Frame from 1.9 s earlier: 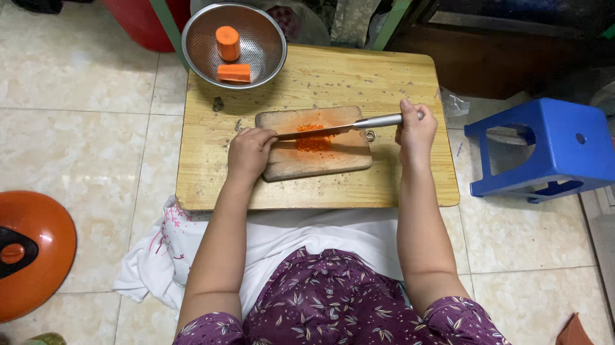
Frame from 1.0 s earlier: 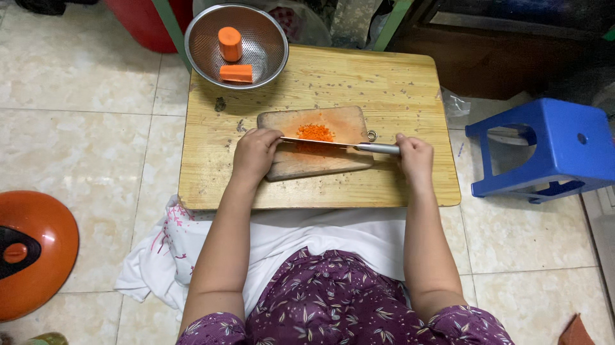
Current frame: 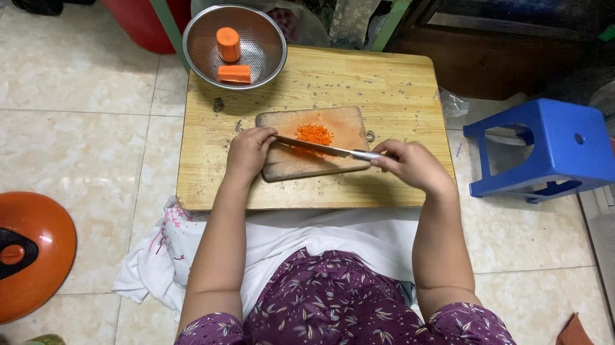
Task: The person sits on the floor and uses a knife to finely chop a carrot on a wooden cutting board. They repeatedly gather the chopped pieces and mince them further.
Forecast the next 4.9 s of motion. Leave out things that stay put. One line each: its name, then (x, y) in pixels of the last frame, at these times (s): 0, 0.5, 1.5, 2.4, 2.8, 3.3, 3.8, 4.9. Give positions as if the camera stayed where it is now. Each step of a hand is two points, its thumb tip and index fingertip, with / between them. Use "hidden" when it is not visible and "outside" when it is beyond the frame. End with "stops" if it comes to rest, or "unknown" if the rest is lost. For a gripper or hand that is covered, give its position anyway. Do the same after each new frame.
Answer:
steel kitchen knife: (338, 151) (339, 153) (342, 136) (339, 129) (339, 126) (337, 123) (338, 128) (342, 131)
right hand: (375, 161)/(372, 154) (373, 164)/(369, 158) (399, 114)/(398, 125) (393, 105)/(394, 113) (391, 99)/(390, 108) (388, 95)/(387, 103) (393, 104)/(391, 112) (399, 108)/(398, 115)

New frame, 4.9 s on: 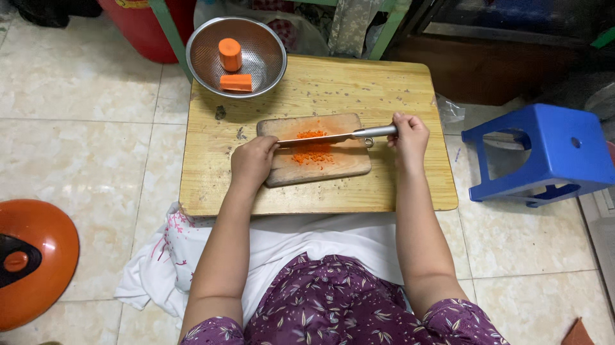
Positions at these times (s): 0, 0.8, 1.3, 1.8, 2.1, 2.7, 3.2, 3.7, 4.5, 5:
steel kitchen knife: (341, 137) (343, 137) (344, 138) (344, 137) (344, 137) (342, 139) (343, 141) (344, 144) (343, 149) (341, 153)
right hand: (396, 114)/(397, 121) (402, 108)/(401, 119) (404, 108)/(402, 114) (405, 110)/(404, 114) (403, 108)/(402, 119) (402, 112)/(401, 123) (404, 118)/(402, 128) (406, 124)/(404, 135) (400, 137)/(395, 145) (399, 145)/(394, 155)

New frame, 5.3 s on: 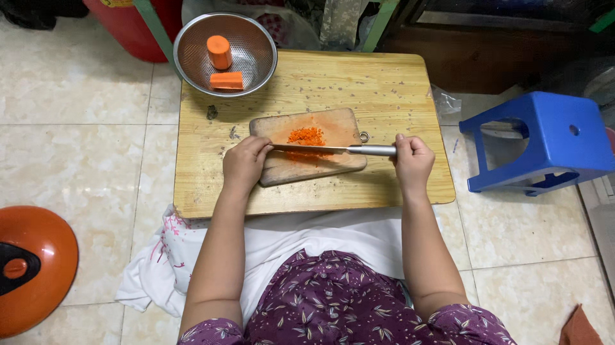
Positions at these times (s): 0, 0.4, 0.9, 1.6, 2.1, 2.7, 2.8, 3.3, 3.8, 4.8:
steel kitchen knife: (337, 149) (336, 150) (337, 145) (337, 145) (341, 128) (333, 121) (334, 124) (335, 123) (335, 128) (335, 139)
left hand: (271, 147)/(272, 144) (273, 147)/(273, 145) (268, 151)/(269, 149) (276, 148)/(277, 146) (273, 138)/(274, 135) (272, 132)/(272, 129) (273, 133)/(272, 132) (269, 132)/(270, 130) (271, 132)/(272, 129) (271, 133)/(273, 119)
right hand: (400, 135)/(395, 146) (400, 137)/(393, 150) (401, 121)/(396, 131) (394, 126)/(390, 136) (400, 105)/(396, 116) (389, 102)/(385, 109) (391, 106)/(387, 113) (396, 99)/(393, 109) (395, 109)/(393, 120) (389, 132)/(386, 142)

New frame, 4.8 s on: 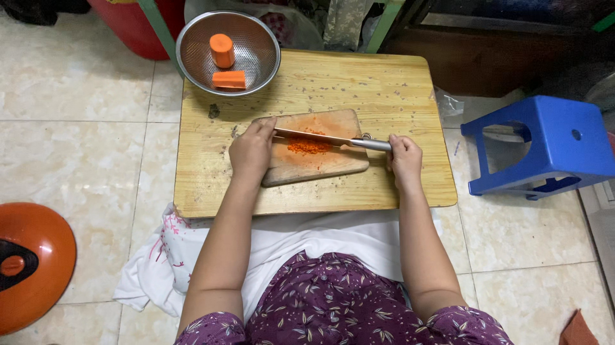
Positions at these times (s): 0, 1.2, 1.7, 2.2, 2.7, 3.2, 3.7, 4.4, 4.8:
steel kitchen knife: (337, 141) (337, 145) (338, 142) (338, 143) (338, 149) (339, 151) (338, 154) (338, 141) (337, 133)
left hand: (274, 134)/(276, 120) (269, 133)/(273, 117) (270, 133)/(274, 120) (267, 144)/(268, 142) (274, 146)/(274, 145) (273, 145)/(276, 143) (272, 143)/(276, 141) (270, 149)/(273, 147) (270, 149)/(270, 148)
right hand: (393, 135)/(389, 145) (397, 143)/(393, 150) (398, 139)/(395, 145) (402, 128)/(400, 132) (400, 139)/(391, 148) (400, 145)/(393, 155) (399, 151)/(391, 161) (402, 124)/(395, 133) (398, 108)/(393, 119)

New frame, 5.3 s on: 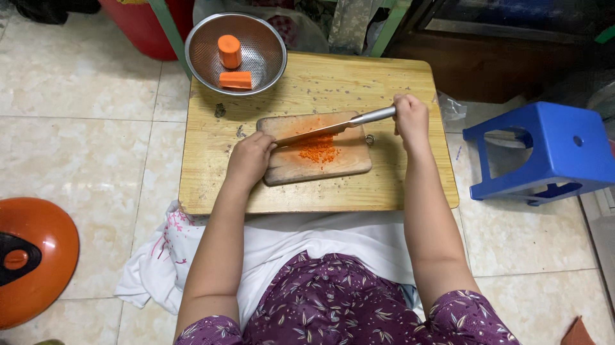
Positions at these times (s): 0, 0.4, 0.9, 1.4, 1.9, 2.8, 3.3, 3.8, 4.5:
left hand: (274, 146)/(275, 144) (274, 145)/(274, 143) (274, 143)/(275, 140) (268, 135)/(268, 132) (266, 132)/(266, 132) (275, 134)/(276, 130) (303, 169)/(303, 134) (309, 173)/(315, 134) (322, 177)/(327, 139)
right hand: (398, 98)/(392, 109) (397, 99)/(392, 108) (395, 101)/(390, 111) (391, 97)/(387, 109) (392, 104)/(390, 116) (402, 119)/(399, 128) (403, 111)/(405, 123) (398, 108)/(400, 121) (396, 107)/(398, 121)

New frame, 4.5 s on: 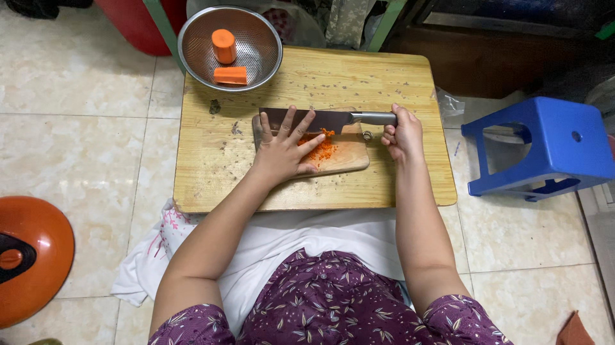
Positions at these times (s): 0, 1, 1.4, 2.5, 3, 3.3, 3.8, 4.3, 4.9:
steel kitchen knife: (333, 121) (330, 122) (336, 122) (337, 142) (347, 150) (358, 149) (378, 153) (386, 155) (394, 143)
left hand: (319, 173)/(324, 135) (320, 170)/(323, 138) (301, 162)/(289, 123) (318, 164)/(336, 134) (345, 181)/(336, 136) (338, 177)/(322, 135) (329, 172)/(308, 133) (328, 177)/(315, 137) (308, 145)/(307, 138)
right hand: (394, 103)/(397, 116) (393, 102)/(395, 113) (398, 102)/(399, 113) (396, 140)/(397, 139) (408, 152)/(408, 152) (420, 152)/(420, 152) (443, 156)/(444, 156) (452, 159)/(453, 160) (469, 150)/(468, 154)

